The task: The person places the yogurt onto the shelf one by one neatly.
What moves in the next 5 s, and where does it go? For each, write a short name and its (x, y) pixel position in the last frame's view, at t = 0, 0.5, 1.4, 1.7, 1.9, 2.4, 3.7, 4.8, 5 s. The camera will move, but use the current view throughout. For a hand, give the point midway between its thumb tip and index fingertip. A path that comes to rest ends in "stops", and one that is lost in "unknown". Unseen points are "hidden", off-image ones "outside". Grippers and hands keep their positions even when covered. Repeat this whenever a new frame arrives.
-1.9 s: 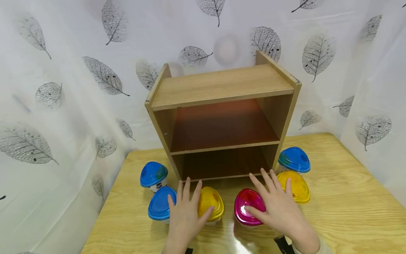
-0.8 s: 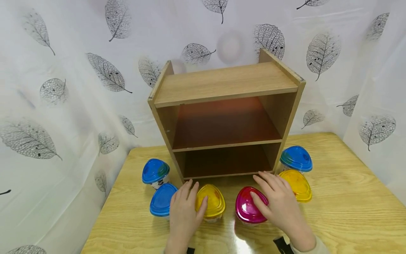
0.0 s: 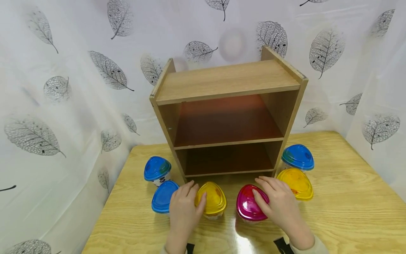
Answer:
left hand: (202, 190) (194, 177) (170, 141) (161, 130) (157, 123) (161, 112) (169, 117) stops
right hand: (254, 187) (255, 189) (255, 188) (255, 192) (255, 193) (253, 194) (250, 195) (268, 186) (276, 183)

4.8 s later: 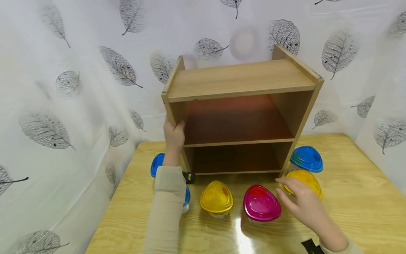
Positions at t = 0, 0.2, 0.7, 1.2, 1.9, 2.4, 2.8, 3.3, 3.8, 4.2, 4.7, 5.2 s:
right hand: (277, 187) (286, 184) (305, 178) (307, 169) (309, 153) (304, 152) (305, 152) (303, 156) (301, 154) (303, 148) (304, 156) (305, 156)

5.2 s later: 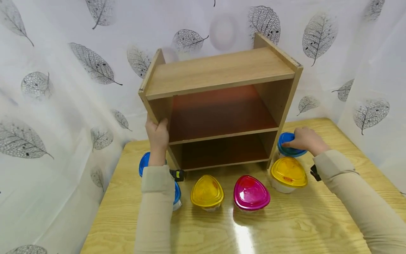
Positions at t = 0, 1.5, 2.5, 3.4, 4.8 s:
right hand: (289, 145) (288, 141) (287, 141) (286, 135) (288, 141)

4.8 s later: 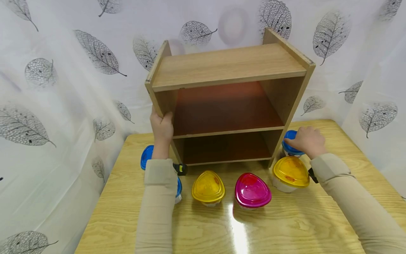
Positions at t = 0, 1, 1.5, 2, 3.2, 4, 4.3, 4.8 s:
right hand: (293, 141) (294, 137) (294, 136) (293, 136) (294, 136) (298, 130) (307, 131) (315, 141)

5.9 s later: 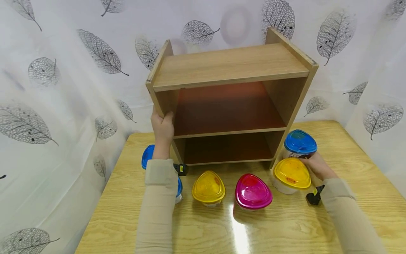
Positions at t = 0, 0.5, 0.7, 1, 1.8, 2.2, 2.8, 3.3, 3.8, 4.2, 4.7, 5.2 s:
yogurt cup with blue lid: hidden hidden hidden hidden (312, 133) (317, 126) (333, 102) (350, 70) (369, 33) (377, 11) (350, 5) (299, 11)

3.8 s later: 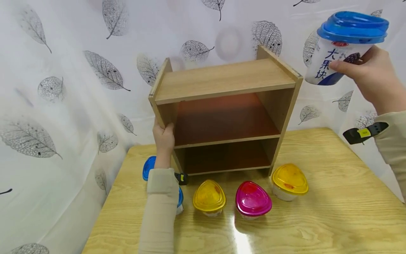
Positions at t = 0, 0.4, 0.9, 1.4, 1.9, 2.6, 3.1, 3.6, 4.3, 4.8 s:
yogurt cup with blue lid: (343, 48) (346, 31) (322, 26) (280, 32) (247, 44) (239, 52) (237, 53) (236, 53) (216, 54) (203, 55)
right hand: (335, 54) (338, 37) (316, 30) (277, 38) (245, 47) (238, 55) (248, 53) (247, 57) (228, 57) (216, 59)

